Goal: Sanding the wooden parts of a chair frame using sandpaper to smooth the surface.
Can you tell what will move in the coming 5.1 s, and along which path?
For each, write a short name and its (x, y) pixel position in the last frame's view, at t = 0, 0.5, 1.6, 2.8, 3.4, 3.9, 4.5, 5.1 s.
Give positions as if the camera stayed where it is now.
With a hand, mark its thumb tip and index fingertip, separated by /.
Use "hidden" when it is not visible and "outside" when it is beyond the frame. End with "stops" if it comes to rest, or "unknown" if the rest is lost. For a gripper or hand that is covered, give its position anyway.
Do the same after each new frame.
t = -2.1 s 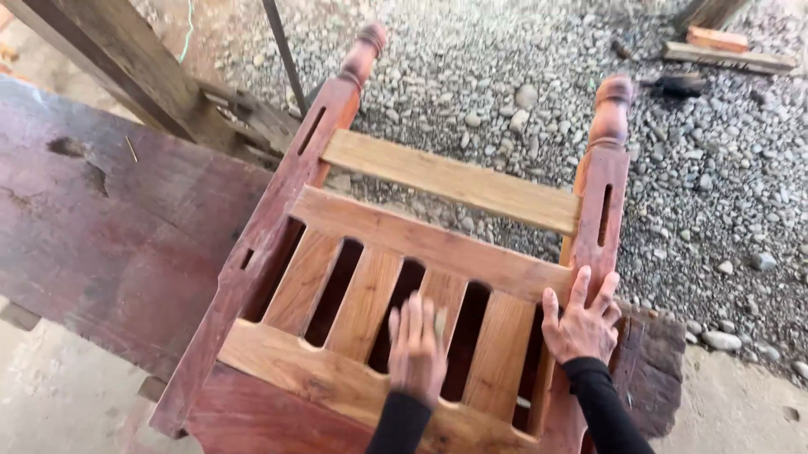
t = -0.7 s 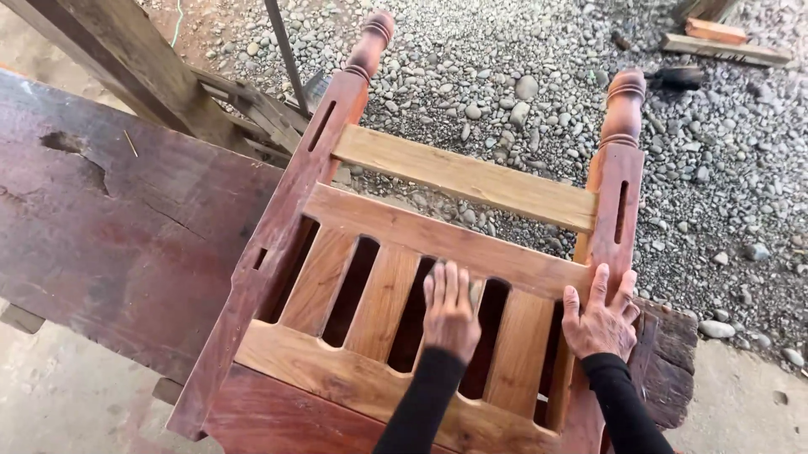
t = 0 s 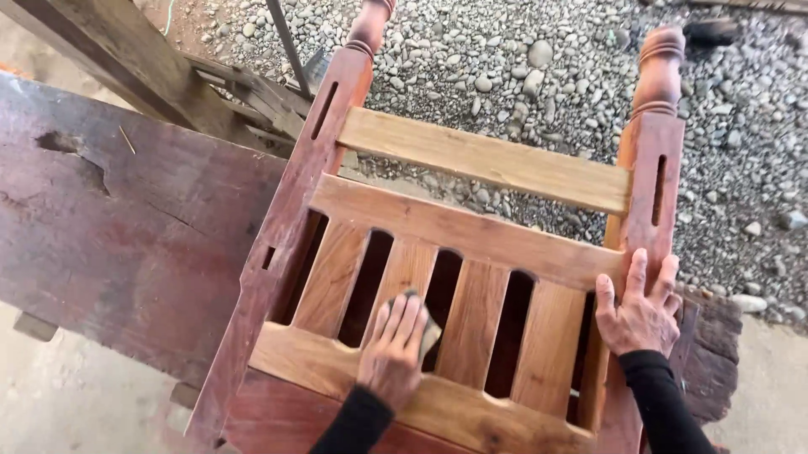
folded piece of sandpaper: (410, 320) (419, 308) (395, 262) (398, 283) (402, 293) (411, 272) (408, 275) (385, 325)
left hand: (420, 346)/(420, 311) (431, 321)/(430, 289) (414, 276)/(399, 252) (416, 295)/(397, 271) (420, 312)/(412, 283) (428, 302)/(421, 277) (423, 303)/(416, 274) (406, 338)/(395, 311)
right hand: (599, 287)/(639, 259) (599, 288)/(640, 260) (601, 286)/(643, 260) (601, 285)/(645, 260) (603, 290)/(645, 264) (609, 293)/(651, 267) stops

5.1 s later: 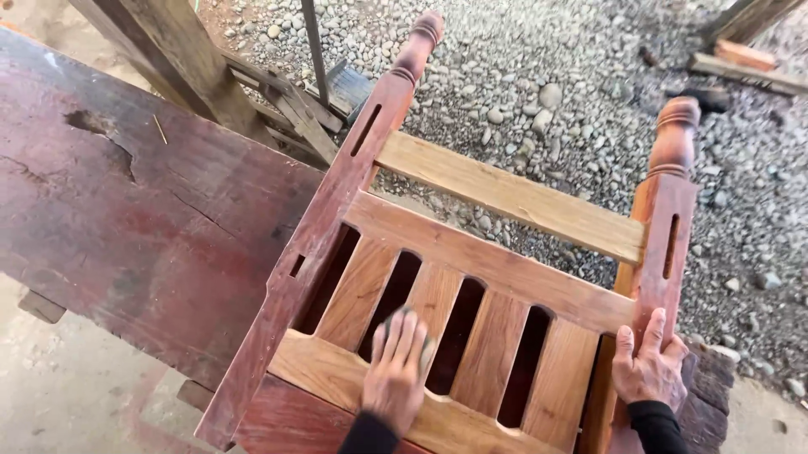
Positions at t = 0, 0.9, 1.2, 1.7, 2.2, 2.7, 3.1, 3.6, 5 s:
folded piece of sandpaper: (408, 335) (371, 264) (339, 327) (353, 312) (363, 302) (359, 305) (365, 274) (321, 327) (337, 321)
left hand: (427, 351)/(419, 323) (386, 277)/(377, 256) (359, 340)/(355, 313) (370, 327)/(371, 297) (379, 313)/(379, 287) (371, 324)/(369, 295) (379, 296)/(373, 271) (324, 333)/(320, 314) (353, 316)/(336, 300)

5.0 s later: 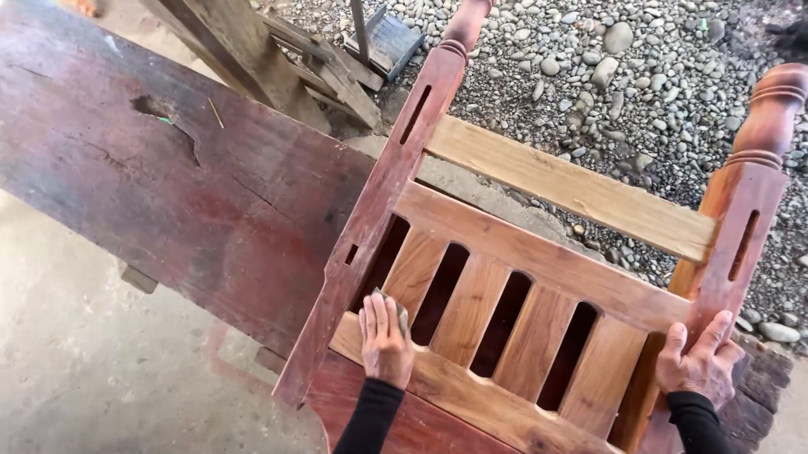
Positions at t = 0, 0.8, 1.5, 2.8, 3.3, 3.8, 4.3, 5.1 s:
folded piece of sandpaper: (389, 311) (460, 313) (452, 346) (481, 273) (513, 377) (524, 364) (536, 370) (608, 347)
left hand: (403, 307)/(388, 292) (466, 315)/(449, 296) (471, 341)/(455, 326) (501, 288)/(484, 265) (526, 372)/(514, 348) (535, 354)/(521, 341) (553, 356)/(539, 343) (621, 350)/(601, 334)
right hand: (674, 330)/(731, 317) (670, 328)/(728, 315) (673, 329)/(731, 317) (678, 324)/(735, 314) (672, 315)/(730, 295) (668, 288)/(694, 252) stops

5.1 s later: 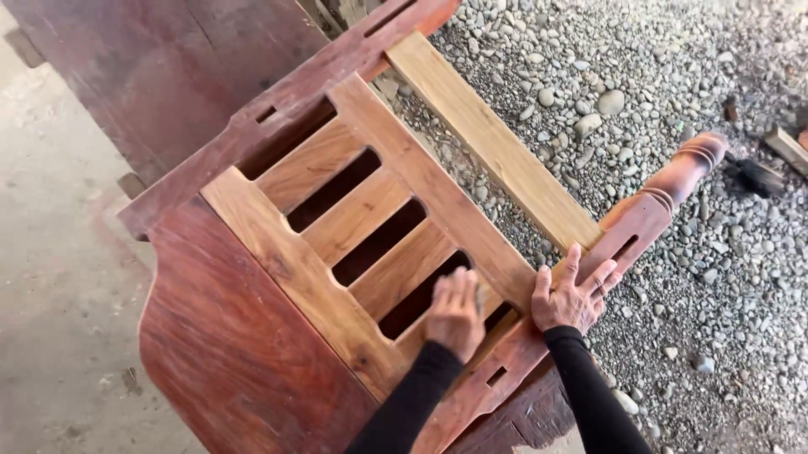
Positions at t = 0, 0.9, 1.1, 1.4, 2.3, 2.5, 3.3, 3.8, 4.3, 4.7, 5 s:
folded piece of sandpaper: (465, 291) (511, 340) (489, 369) (521, 342) (528, 307) (499, 259) (457, 224) (438, 204) (450, 213) (436, 201) (391, 148)
left hand: (474, 298)/(464, 277) (516, 347)/(501, 326) (505, 374)/(494, 351) (528, 343)/(513, 328) (543, 308)/(528, 283) (519, 257)/(500, 234) (473, 213)/(450, 204) (459, 196)/(432, 190) (473, 204)/(445, 197) (459, 189)/(434, 180) (419, 149)/(397, 138)
right hand: (544, 268)/(578, 246) (522, 276)/(530, 249) (548, 283)/(545, 269) (551, 282)/(550, 277) (563, 283)/(556, 271) (562, 282)/(555, 272) (541, 232)/(546, 176) (525, 228)/(536, 164) (514, 218)/(529, 167) (531, 222)/(540, 159) (529, 219)/(540, 158)

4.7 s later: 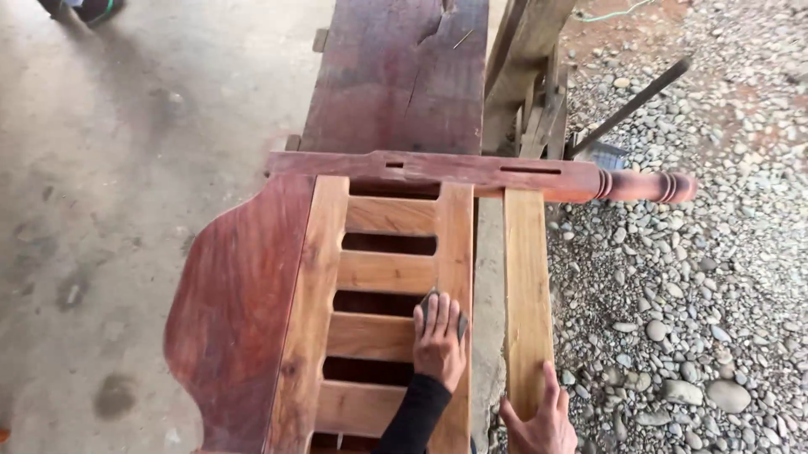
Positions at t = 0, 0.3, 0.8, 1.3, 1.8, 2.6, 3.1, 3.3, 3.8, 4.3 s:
folded piece of sandpaper: (442, 313) (447, 249) (447, 213) (447, 209) (447, 201) (456, 202) (457, 221) (450, 297) (446, 368) (448, 409)
left hand: (466, 320)/(454, 297) (465, 267)/(457, 247) (462, 232)/(457, 208) (462, 213)/(457, 196) (460, 208)/(456, 189) (470, 214)/(468, 195) (471, 244)/(471, 224) (466, 310)/(467, 286) (463, 393)/(464, 364) (467, 433)/(465, 400)

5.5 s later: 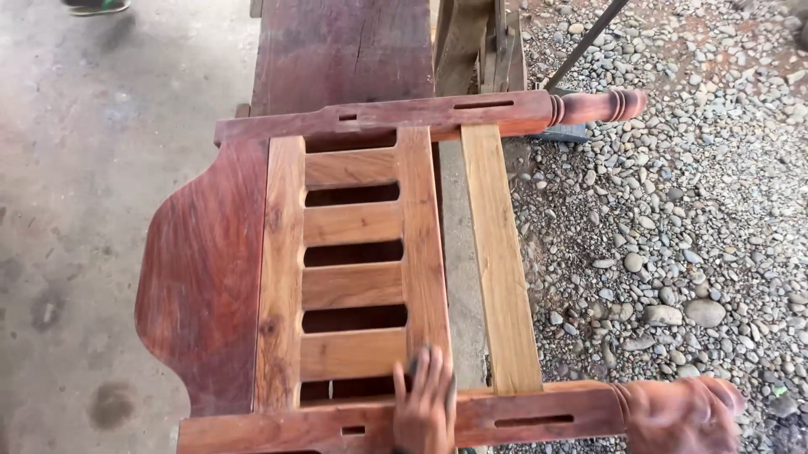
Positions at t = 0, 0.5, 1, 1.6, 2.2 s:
folded piece of sandpaper: (431, 373) (415, 185) (410, 195) (421, 347) (421, 332)
left hand: (452, 386)/(442, 353) (430, 195)/(426, 177) (427, 210)/(425, 188) (439, 363)/(436, 332) (444, 348)/(435, 319)

